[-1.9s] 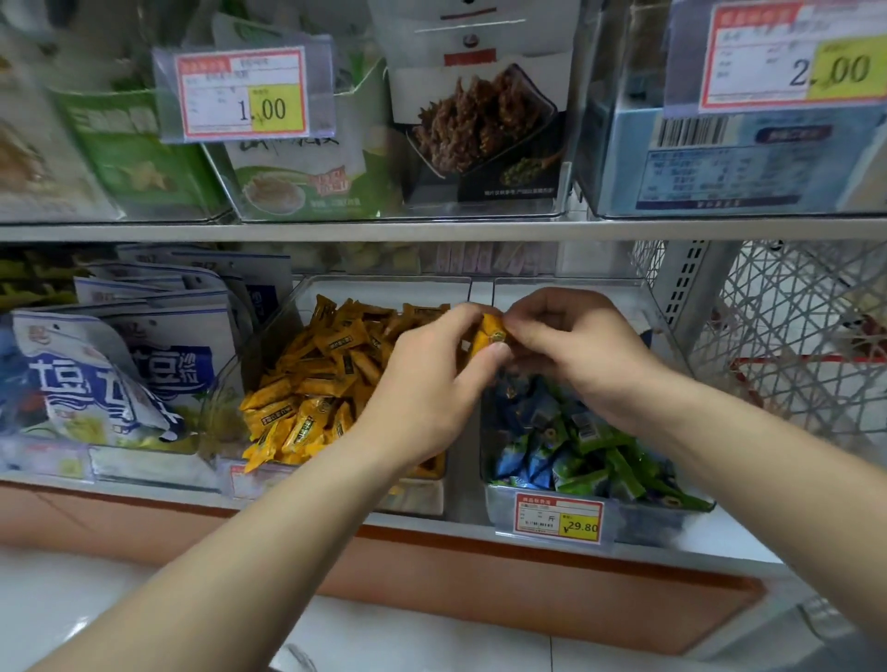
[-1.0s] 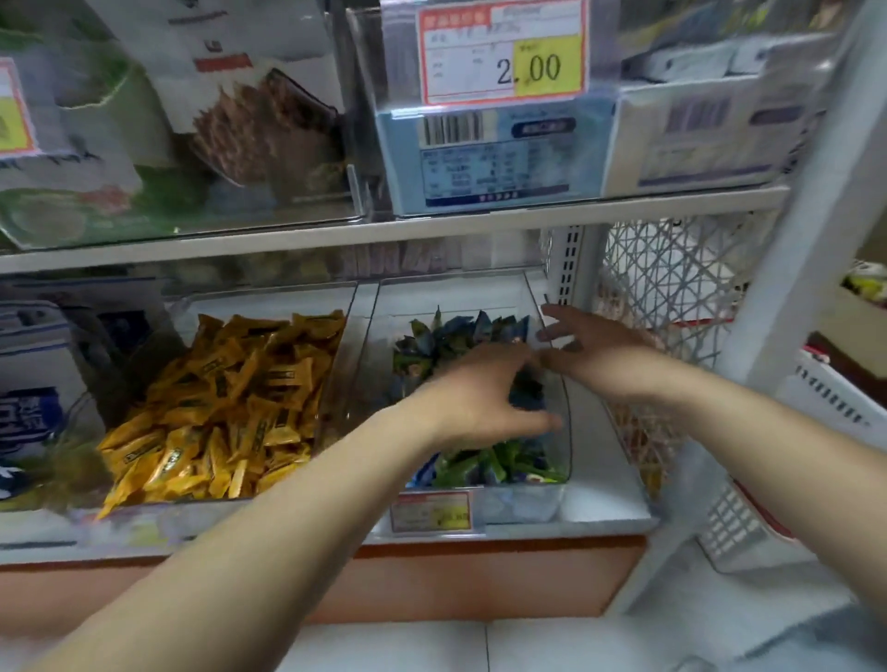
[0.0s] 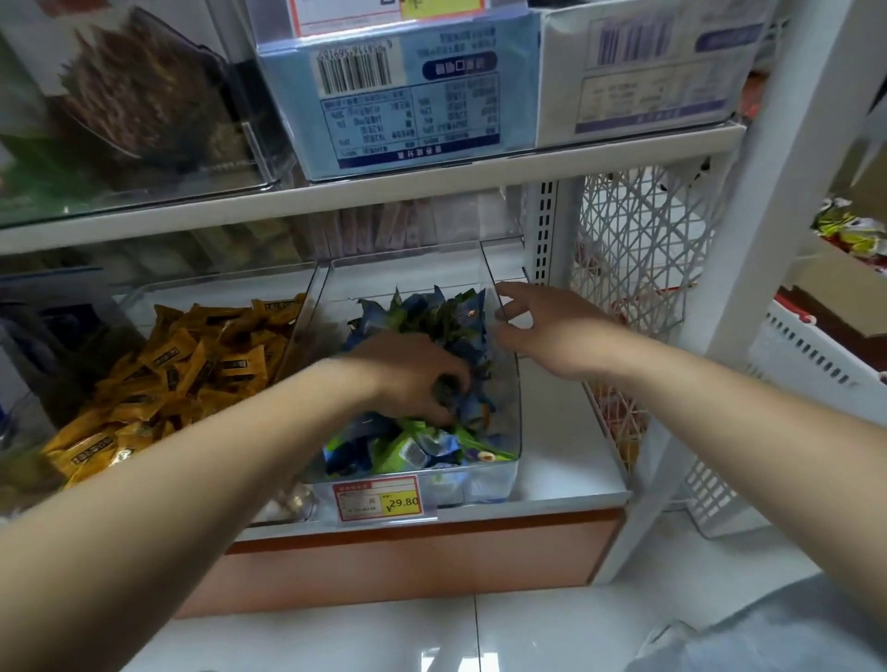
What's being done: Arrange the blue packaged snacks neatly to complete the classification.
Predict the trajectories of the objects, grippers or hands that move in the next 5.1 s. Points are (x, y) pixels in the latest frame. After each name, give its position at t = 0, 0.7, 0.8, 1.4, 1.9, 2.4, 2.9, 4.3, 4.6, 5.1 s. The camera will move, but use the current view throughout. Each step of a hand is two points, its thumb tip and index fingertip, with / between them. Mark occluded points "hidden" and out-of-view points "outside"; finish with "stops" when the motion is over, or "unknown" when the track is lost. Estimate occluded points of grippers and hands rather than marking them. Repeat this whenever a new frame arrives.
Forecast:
yellow snack packet: hidden hidden hidden (450, 408) (440, 327) (202, 328) hidden hidden hidden hidden
yellow snack packet: hidden hidden hidden hidden hidden hidden hidden (399, 404) (353, 362) (296, 363)
bunch of blue and green snack packets: (423, 381) (417, 379) (417, 380) (403, 392) (403, 392) (379, 393) (394, 386) (406, 380) (401, 410) (401, 410)
left hand: (456, 422)/(466, 393) (447, 384)/(458, 393) (440, 394)/(452, 391) (456, 409)/(460, 399) (432, 327)/(444, 314) (235, 324)/(229, 316) (320, 395)/(298, 325) (316, 390)/(298, 327) (334, 364)/(332, 322) (282, 344)/(286, 334)
right hand: (490, 319)/(490, 278) (478, 323)/(481, 294) (479, 322)/(482, 290) (475, 323)/(480, 280) (449, 317)/(428, 297) (358, 363)/(338, 333) (380, 406)/(375, 405) (386, 415)/(396, 401) (346, 374)/(343, 347) (334, 469)/(342, 446)

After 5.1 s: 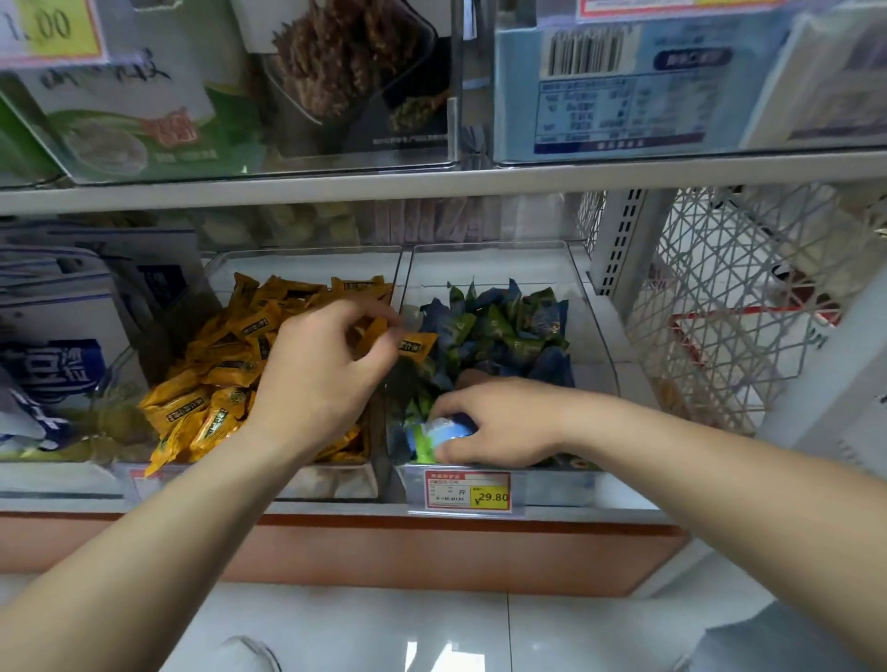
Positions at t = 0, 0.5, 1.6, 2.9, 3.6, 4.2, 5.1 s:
yellow snack packet: hidden hidden hidden (435, 412) (416, 336) hidden hidden
bunch of blue and green snack packets: (499, 360) (495, 380) (498, 381) (496, 383) (495, 400) (502, 373) (495, 374)
left hand: (401, 325)/(405, 315) (333, 322)/(315, 298) (421, 374)/(394, 311) (415, 375)/(399, 325) (440, 343)/(430, 299) (388, 332)/(375, 296) (404, 355)/(391, 316)
right hand: (431, 455)/(430, 432) (508, 339)/(498, 307) (476, 381)/(469, 365) (435, 386)/(424, 382) (437, 325)/(430, 315) (462, 408)/(484, 406) (468, 394)/(463, 390)

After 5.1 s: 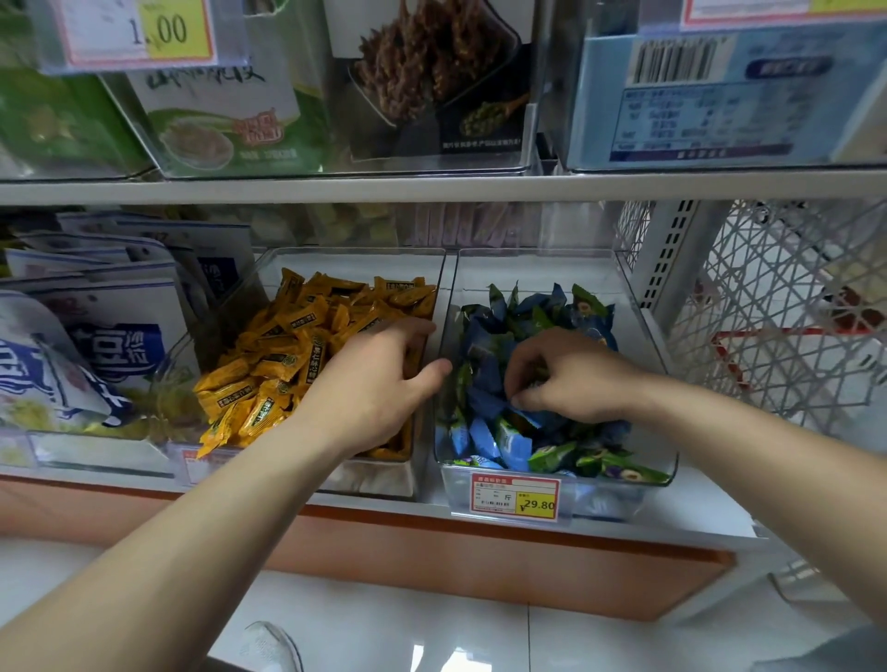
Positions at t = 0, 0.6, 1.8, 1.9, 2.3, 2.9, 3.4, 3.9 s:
left hand: (449, 357)/(436, 317) (450, 357)/(436, 318) (469, 373)/(462, 317) (466, 373)/(462, 317) (464, 374)/(458, 320) (461, 383)/(463, 327) (555, 513)/(512, 459) (508, 519)/(495, 489)
right hand: (508, 400)/(505, 395) (507, 407)/(514, 413) (537, 319)/(539, 313) (492, 374)/(493, 380) (498, 433)/(497, 419) (541, 444)/(518, 433) (513, 407)/(495, 414) (489, 440)/(480, 439)

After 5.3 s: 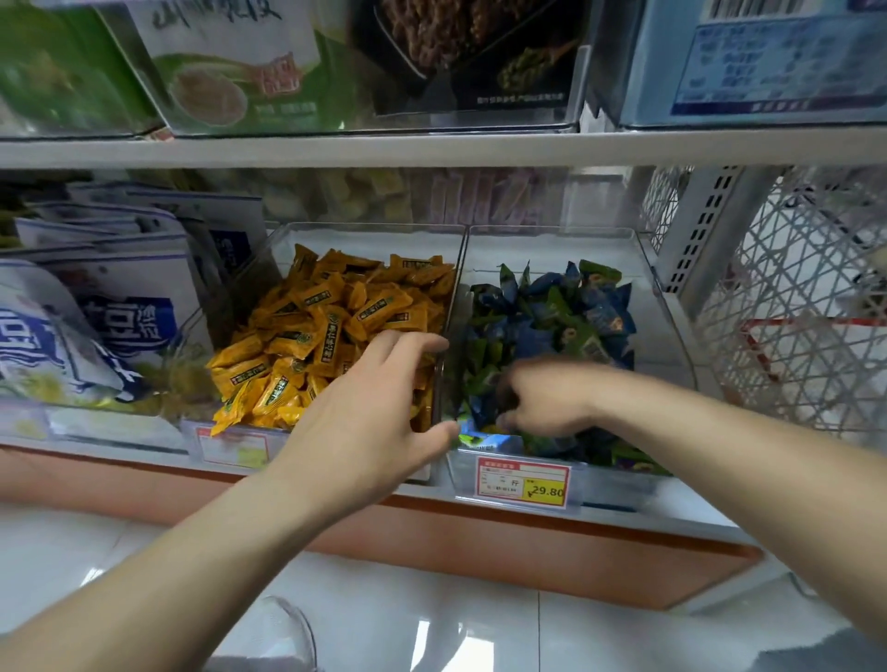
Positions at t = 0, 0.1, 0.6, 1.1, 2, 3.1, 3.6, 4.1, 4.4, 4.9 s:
yellow snack packet: hidden hidden (490, 421) (474, 307) (330, 320) stops
bunch of blue and green snack packets: (552, 353) (550, 352) (553, 356) (553, 356) (556, 376) (557, 375) (556, 365) (558, 365) (586, 364) (560, 364)
left hand: (470, 422)/(447, 327) (466, 433)/(442, 332) (463, 433)/(440, 332) (471, 318)/(474, 280) (471, 397)/(444, 320) (461, 393)/(445, 325) (469, 390)/(443, 324) (474, 360)/(458, 296) (593, 360)/(542, 328) (590, 377)/(522, 360)
right hand: (495, 416)/(508, 412) (497, 428)/(494, 414) (505, 439)/(488, 419) (489, 328)/(491, 299) (536, 312)/(525, 294) (492, 371)/(475, 330) (534, 443)/(499, 410) (604, 311)/(591, 295) (644, 335)/(646, 269) (631, 335)/(616, 298)

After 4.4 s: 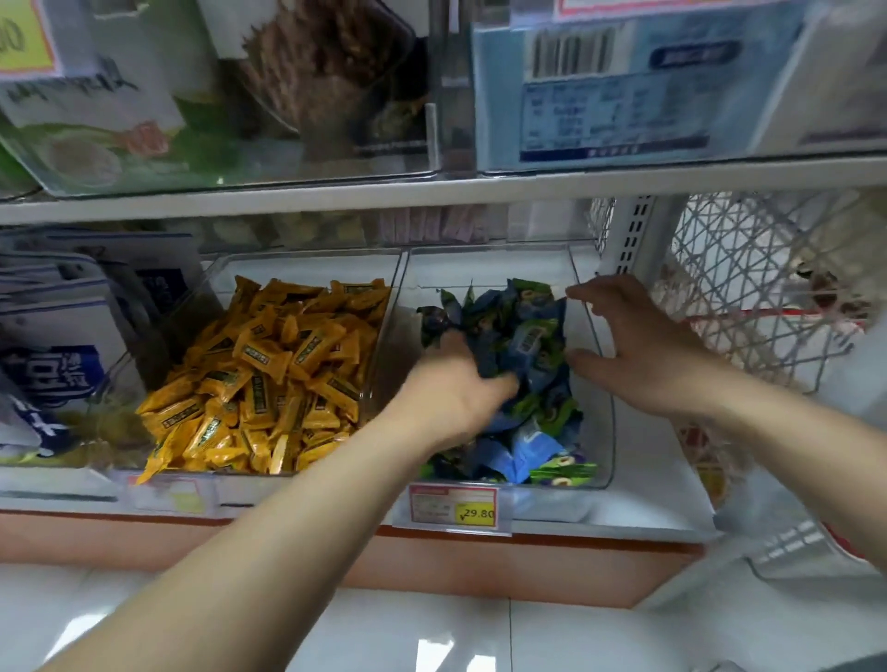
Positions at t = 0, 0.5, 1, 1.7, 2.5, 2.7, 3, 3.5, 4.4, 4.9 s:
yellow snack packet: hidden hidden hidden hidden hidden hidden (496, 390) (464, 347) (251, 332) hidden
yellow snack packet: hidden hidden hidden hidden (529, 399) (529, 399) (529, 399) (505, 347) (311, 352) hidden
left hand: (517, 378)/(474, 348) (523, 392)/(465, 377) (548, 354)/(525, 369) (538, 387)/(529, 370) (497, 399)/(499, 335) (503, 406)/(499, 334) (511, 412)/(508, 354) (501, 364)/(478, 325) (264, 332)/(260, 313) (291, 332)/(296, 299)
right hand: (564, 350)/(565, 285) (552, 350)/(540, 315) (546, 343)/(543, 327) (555, 345)/(548, 303) (546, 368)/(535, 370) (540, 361)/(522, 360) (539, 367)/(495, 343) (503, 358)/(484, 329) (308, 357)/(320, 340) (388, 333)/(382, 326)

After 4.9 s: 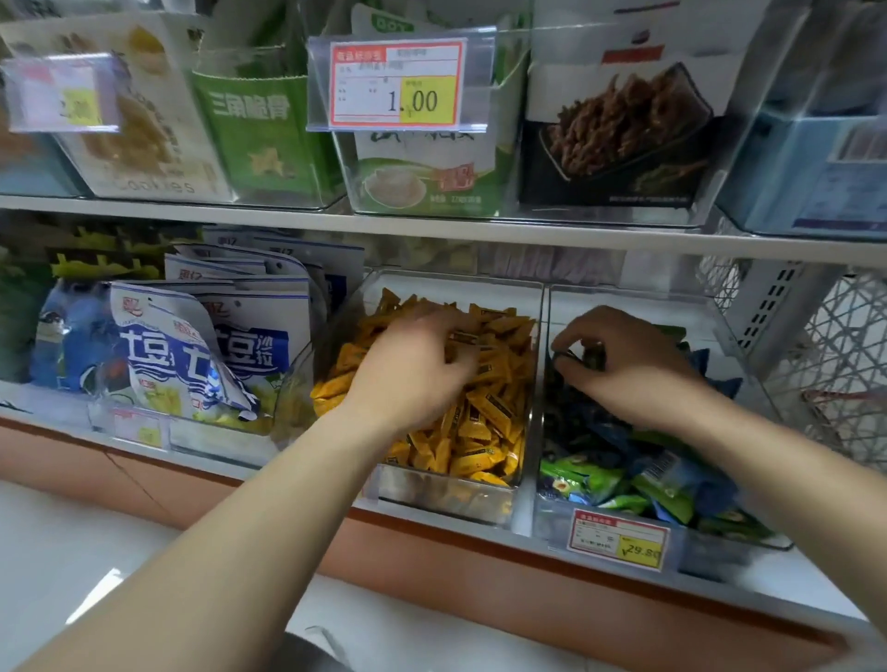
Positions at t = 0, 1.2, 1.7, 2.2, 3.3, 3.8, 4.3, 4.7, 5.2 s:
bunch of blue and green snack packets: (638, 443) (638, 443) (639, 425) (649, 428) (647, 426) (634, 421) (628, 419) (641, 425) (637, 418)
left hand: (474, 345)/(474, 316) (723, 448)/(703, 387) (649, 458)/(643, 433) (705, 439)/(695, 414) (669, 376)/(670, 351) (706, 483)/(667, 449) (690, 521)/(684, 430) (697, 474)/(705, 437) (644, 385)/(661, 315)
right hand: (552, 359)/(548, 352) (746, 402)/(738, 348) (759, 412)/(735, 379) (742, 409)/(728, 376) (753, 413)/(734, 377) (742, 408)/(725, 378) (738, 410)/(729, 356) stops

